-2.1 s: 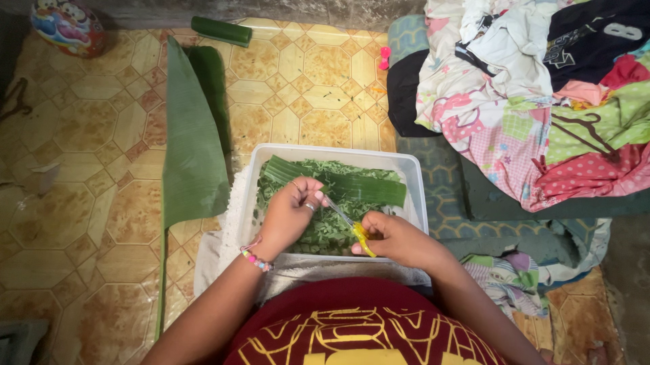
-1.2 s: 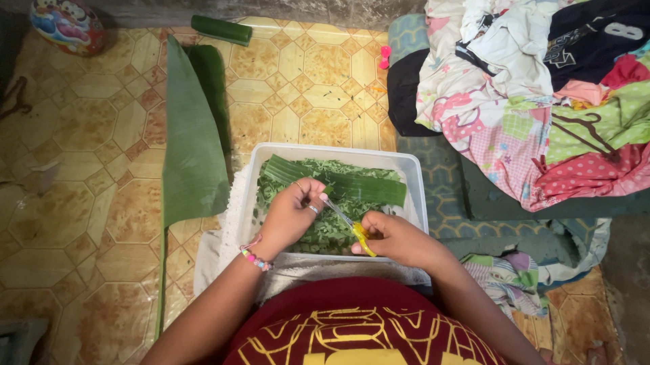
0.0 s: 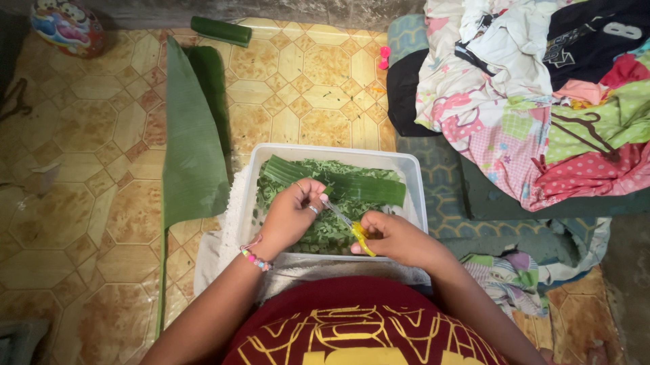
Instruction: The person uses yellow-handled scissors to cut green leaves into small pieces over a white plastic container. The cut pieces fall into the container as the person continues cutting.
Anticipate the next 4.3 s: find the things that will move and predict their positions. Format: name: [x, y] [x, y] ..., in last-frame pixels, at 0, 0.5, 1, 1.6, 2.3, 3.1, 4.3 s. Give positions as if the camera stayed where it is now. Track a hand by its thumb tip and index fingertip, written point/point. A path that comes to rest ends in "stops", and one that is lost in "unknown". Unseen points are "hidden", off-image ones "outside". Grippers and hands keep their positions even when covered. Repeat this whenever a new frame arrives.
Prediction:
yellow-handled scissors: [351, 224] [353, 221] [356, 217] [357, 216] [358, 214] [355, 219] [330, 207]
small green leaf strip: [327, 191] [327, 188] [328, 191] [328, 192] [329, 193] [329, 194] [295, 189]
left hand: [325, 199]/[324, 197] [323, 198]/[324, 190] [323, 200]/[325, 194] [325, 199]/[326, 198] [324, 200]/[326, 197] [325, 199]/[327, 198] [291, 195]/[294, 196]
right hand: [353, 250]/[367, 239] [353, 248]/[367, 238] [354, 242]/[371, 233] [356, 240]/[372, 231] [359, 232]/[374, 229] [356, 244]/[368, 233] [340, 223]/[345, 217]

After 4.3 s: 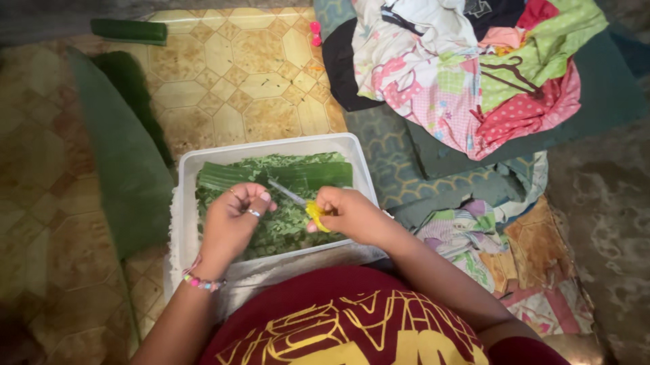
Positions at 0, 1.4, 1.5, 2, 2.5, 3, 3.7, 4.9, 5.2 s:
yellow-handled scissors: [307, 206] [333, 212] [334, 210] [335, 209] [335, 209] [332, 213] [334, 209] stops
small green leaf strip: [269, 191] [302, 191] stops
left hand: [266, 197]/[269, 198] [298, 193]/[301, 196] stops
right hand: [318, 221]/[322, 215] [341, 231]/[348, 224] [346, 226]/[353, 224] [345, 225]/[350, 223] [343, 226]/[349, 223] [341, 231]/[350, 226] [342, 225]/[352, 222] [339, 233]/[345, 226] [344, 226]/[348, 223]

